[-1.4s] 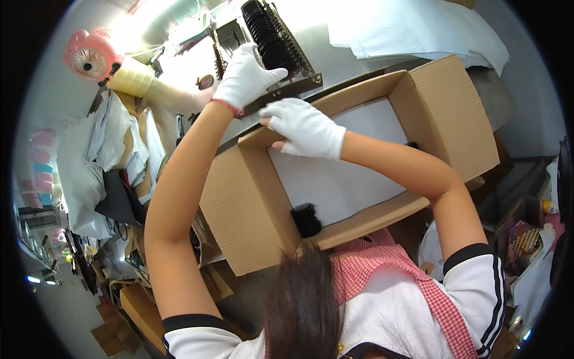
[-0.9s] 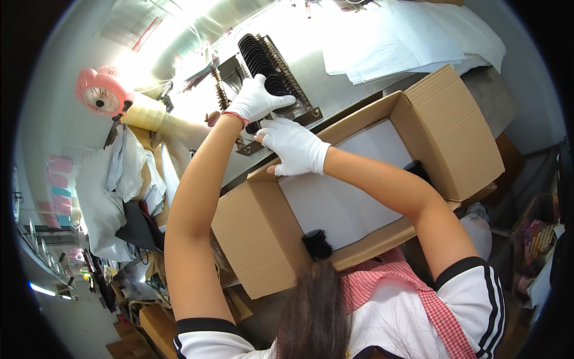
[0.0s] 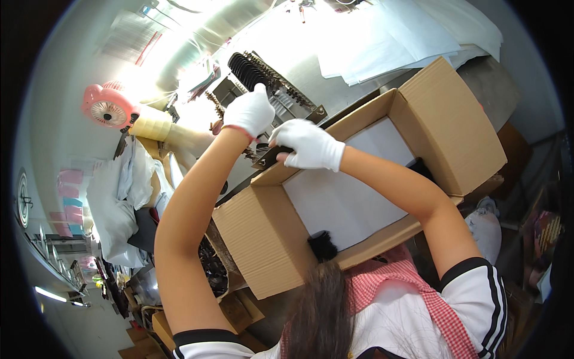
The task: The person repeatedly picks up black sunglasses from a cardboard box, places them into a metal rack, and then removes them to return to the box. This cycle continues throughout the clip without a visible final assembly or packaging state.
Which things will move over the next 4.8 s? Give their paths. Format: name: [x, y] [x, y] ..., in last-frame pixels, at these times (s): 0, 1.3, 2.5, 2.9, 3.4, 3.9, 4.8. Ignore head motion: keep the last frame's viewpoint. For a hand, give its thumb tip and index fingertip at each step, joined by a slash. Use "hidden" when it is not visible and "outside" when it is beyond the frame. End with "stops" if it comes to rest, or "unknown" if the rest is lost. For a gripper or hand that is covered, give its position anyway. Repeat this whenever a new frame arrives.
stack of dark lenses: [280, 148] [214, 232] [220, 272] [217, 259] [278, 122] [279, 125] [259, 119]
left hand: [261, 104]/[256, 99] [219, 262]/[224, 248] [206, 265]/[213, 255] [207, 252]/[218, 236] [255, 108]/[240, 93] [277, 82]/[271, 85] [257, 115]/[258, 120]
right hand: [282, 156]/[278, 140] [200, 212]/[216, 214] [181, 289]/[173, 276] [244, 266]/[213, 255] [274, 134]/[271, 115] [278, 136]/[276, 121] [254, 137]/[246, 104]

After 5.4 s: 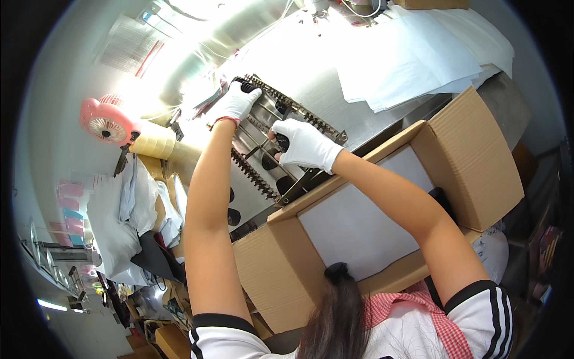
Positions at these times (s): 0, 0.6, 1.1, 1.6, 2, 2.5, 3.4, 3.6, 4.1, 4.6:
metal spring rack: [276, 139] [276, 139] [276, 139] [276, 139] [276, 139] [276, 139] [268, 136] [240, 125] [236, 128] [311, 80]
stack of dark lenses: [282, 142] [283, 122] [281, 132] [280, 134] [285, 169] [334, 243] [334, 270] stops
left hand: [259, 91]/[246, 85] [271, 118]/[264, 118] [240, 89]/[224, 71] [245, 78]/[236, 69] [276, 149]/[282, 151] [344, 251]/[340, 234] [355, 246]/[349, 236] [311, 203]/[297, 191] [266, 135]/[179, 169] [346, 81]/[274, 111]
right hand: [278, 158]/[274, 138] [268, 143]/[277, 109] [272, 150]/[269, 119] [274, 147]/[270, 123] [274, 183]/[277, 140] [354, 247]/[340, 200] [299, 174]/[301, 157] [256, 146]/[258, 128] [92, 220]/[117, 133] outside

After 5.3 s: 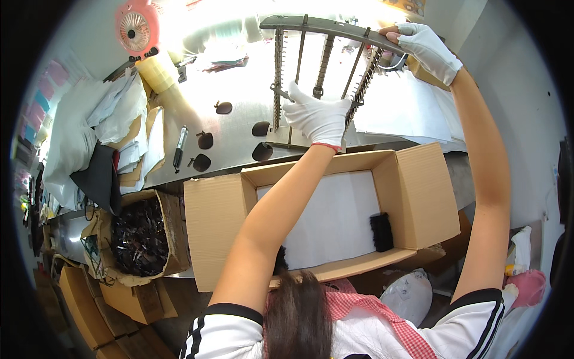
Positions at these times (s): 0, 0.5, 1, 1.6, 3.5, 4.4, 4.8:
metal spring rack: [323, 81] [220, 73] [113, 219] [123, 231] [177, 199] [385, 350] hidden
thin metal rod: hidden hidden hidden [218, 201] [465, 161] hidden hidden
left hand: [343, 99]/[287, 85] [210, 100]/[169, 51] [114, 237]/[92, 206] [124, 246]/[110, 216] [154, 223]/[148, 169] [347, 338]/[385, 351] [316, 292]/[338, 293]
right hand: [386, 35]/[377, 34] [331, 59]/[329, 53] [248, 73]/[243, 74] [143, 167]/[150, 166] [505, 157]/[502, 159] outside/[387, 356] unknown

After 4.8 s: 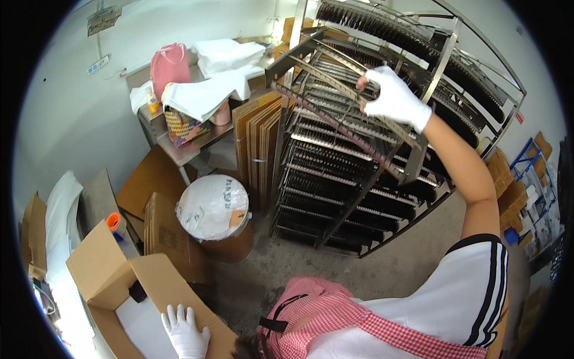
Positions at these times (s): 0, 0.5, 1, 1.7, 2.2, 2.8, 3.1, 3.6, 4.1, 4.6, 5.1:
metal spring rack: [350, 108] [350, 61] [361, 62] [361, 62] hidden hidden hidden hidden hidden hidden hidden
metal rack with four rows of lenses: [381, 29] [381, 29] [381, 29] [366, 23] [286, 254] hidden hidden hidden hidden hidden outside
left hand: [203, 329]/[190, 313] [198, 325]/[186, 312] [195, 325]/[185, 313] [193, 325]/[185, 314] [189, 322]/[174, 307] unknown
right hand: [367, 110]/[363, 93] [363, 63]/[358, 59] [343, 116]/[332, 92] [376, 8]/outside [298, 202]/[298, 198] [74, 330]/[71, 337] unknown

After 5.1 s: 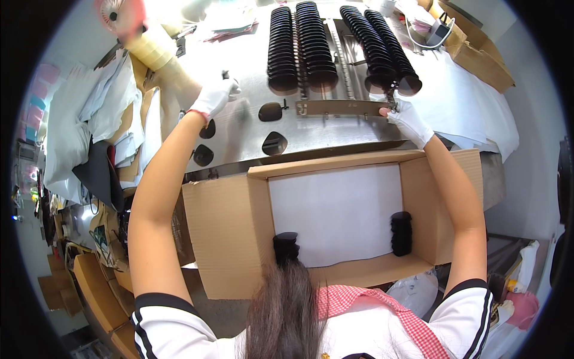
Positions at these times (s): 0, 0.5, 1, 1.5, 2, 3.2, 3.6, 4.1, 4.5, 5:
dark sunglass lens: [204, 155] [204, 155] [204, 155] [204, 155] [204, 155] [204, 155] [206, 151] [199, 208] [204, 225] [173, 249]
dark sunglass lens: [270, 112] [270, 112] [271, 107] [158, 225] [156, 250] [212, 210] hidden hidden hidden hidden
dark sunglass lens: [274, 144] [274, 144] [274, 144] [274, 144] [274, 144] [218, 172] [195, 213] hidden hidden hidden
dark sunglass lens: [228, 81] [195, 130] [167, 188] [149, 244] hidden hidden hidden hidden hidden hidden
left hand: [230, 87]/[232, 82] [139, 219]/[144, 210] [143, 238]/[141, 232] [127, 223]/[151, 226] [142, 231]/[157, 230] [187, 178]/[220, 176] [181, 191]/[197, 192] [165, 199]/[192, 179] [171, 206]/[197, 192] [158, 243]/[163, 239]
right hand: [381, 112]/[381, 107] [325, 148]/[327, 134] [275, 107]/[279, 106] [165, 215]/[158, 206] [151, 245]/[150, 243] [228, 181]/[227, 154] [210, 167]/[208, 146] [193, 197]/[196, 184] [195, 217]/[194, 209] [164, 206]/[160, 194]

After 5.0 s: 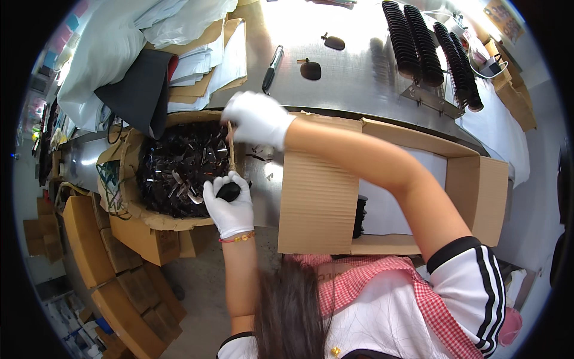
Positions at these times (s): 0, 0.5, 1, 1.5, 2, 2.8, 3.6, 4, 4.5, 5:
dark sunglass lens: [229, 191] [233, 163] [240, 132] [237, 167] [213, 202] hidden hidden hidden hidden hidden
dark sunglass lens: [310, 71] [304, 71] [235, 96] [259, 158] [272, 170] hidden hidden hidden hidden hidden
dark sunglass lens: [335, 43] [335, 43] [333, 43] [286, 57] [264, 157] [230, 203] [234, 221] [227, 240] hidden hidden
left hand: [206, 182]/[218, 178] [307, 95]/[280, 77] [233, 114]/[231, 104] [220, 150]/[225, 141] [186, 191]/[203, 186] [192, 198]/[222, 171] [208, 196]/[223, 190] [212, 214]/[235, 215] [366, 200]/[373, 196] [359, 205]/[346, 196]
right hand: [234, 138]/[231, 122] [297, 84]/[302, 77] [322, 53]/[330, 44] [287, 60]/[291, 59] [265, 171]/[270, 153] [231, 191]/[235, 179] [218, 206]/[220, 201] [194, 216]/[189, 197] [369, 143]/[371, 140] [385, 184]/[377, 181]

